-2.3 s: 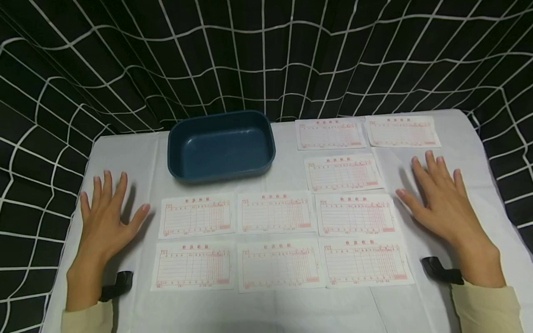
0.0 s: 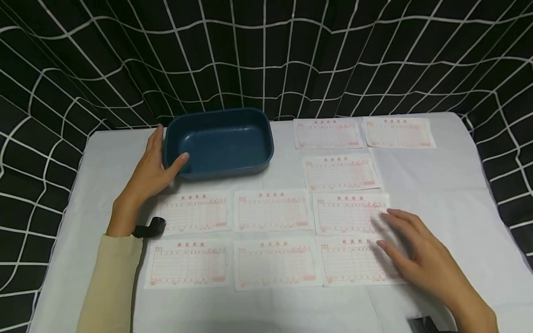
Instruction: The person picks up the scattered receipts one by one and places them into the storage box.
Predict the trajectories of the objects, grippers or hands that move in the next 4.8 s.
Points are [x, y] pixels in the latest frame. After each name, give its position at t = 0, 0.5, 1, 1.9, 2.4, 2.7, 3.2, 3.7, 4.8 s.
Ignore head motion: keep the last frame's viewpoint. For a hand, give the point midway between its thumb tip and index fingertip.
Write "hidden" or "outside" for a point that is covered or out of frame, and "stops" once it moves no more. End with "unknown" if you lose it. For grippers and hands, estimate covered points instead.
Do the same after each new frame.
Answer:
white receipt with red print: [360, 260] [360, 260] [358, 259] [360, 257] [362, 247] [364, 244] [357, 214] [345, 187] [280, 138]
right hand: [381, 223] [371, 242] [378, 246] [384, 246] [391, 246] [397, 234] [395, 211] [383, 185] [323, 134]

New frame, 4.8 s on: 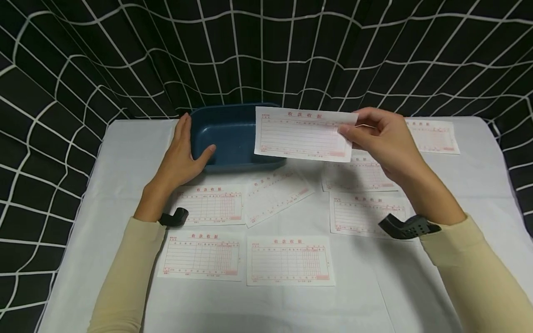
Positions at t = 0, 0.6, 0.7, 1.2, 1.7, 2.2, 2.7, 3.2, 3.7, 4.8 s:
white receipt with red print: [303, 134] [257, 131] [254, 131] [241, 147] stops
right hand: [346, 132] [296, 126] [292, 126] [295, 112] [322, 134] [352, 163] [378, 188] [390, 205] [392, 207] [395, 211]

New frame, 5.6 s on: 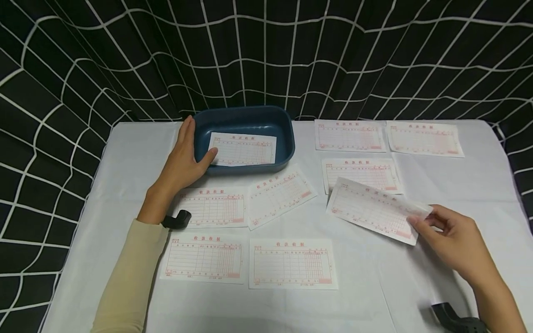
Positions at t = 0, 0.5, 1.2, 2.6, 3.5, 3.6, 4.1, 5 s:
white receipt with red print: [376, 210] [371, 185] [306, 139] [259, 145] stops
right hand: [410, 214] [405, 192] [350, 148] [301, 125] [353, 152] [359, 154] [377, 171] [384, 171]

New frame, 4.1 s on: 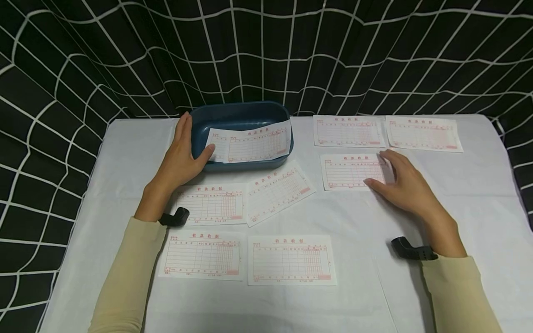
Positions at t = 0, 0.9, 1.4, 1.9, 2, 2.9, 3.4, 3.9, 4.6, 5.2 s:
white receipt with red print: [357, 172] [358, 172] [358, 168] [356, 168] [356, 168] [357, 149] [342, 132] [324, 131] [256, 127] [250, 139]
right hand: [376, 167] [383, 167] [386, 168] [387, 170] [386, 169] [391, 158] [381, 139] [361, 132] [295, 121] [286, 122]

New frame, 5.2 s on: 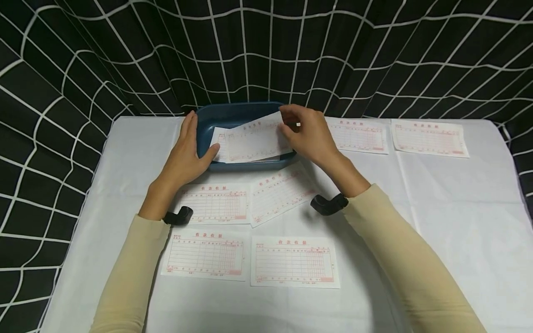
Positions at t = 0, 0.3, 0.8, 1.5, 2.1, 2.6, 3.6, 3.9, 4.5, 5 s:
white receipt with red print: [282, 194] [282, 194] [282, 194] [282, 194] [282, 194] [279, 196] [284, 197] [283, 197] [283, 192] [293, 186]
right hand: [291, 123] [307, 122] [317, 144] [309, 173] [302, 181] [301, 180] [304, 187] [309, 184] [315, 186] [326, 182]

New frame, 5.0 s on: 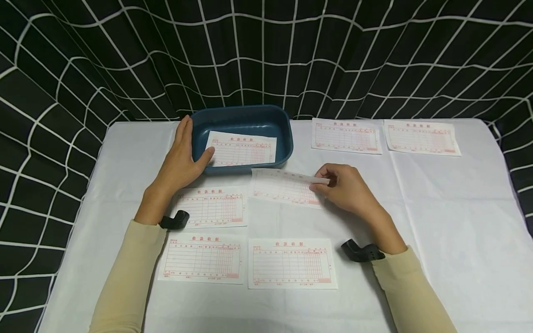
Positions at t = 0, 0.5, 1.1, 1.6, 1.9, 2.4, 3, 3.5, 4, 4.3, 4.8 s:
white receipt with red print: [288, 187] [303, 185] [323, 179] [338, 171] [346, 159] [347, 142] [313, 140] [290, 139] [265, 138] [248, 140] [229, 137]
right hand: [321, 183] [336, 177] [358, 171] [376, 167] [384, 159] [386, 149] [353, 142] [331, 138] [305, 133] [289, 131] [268, 129]

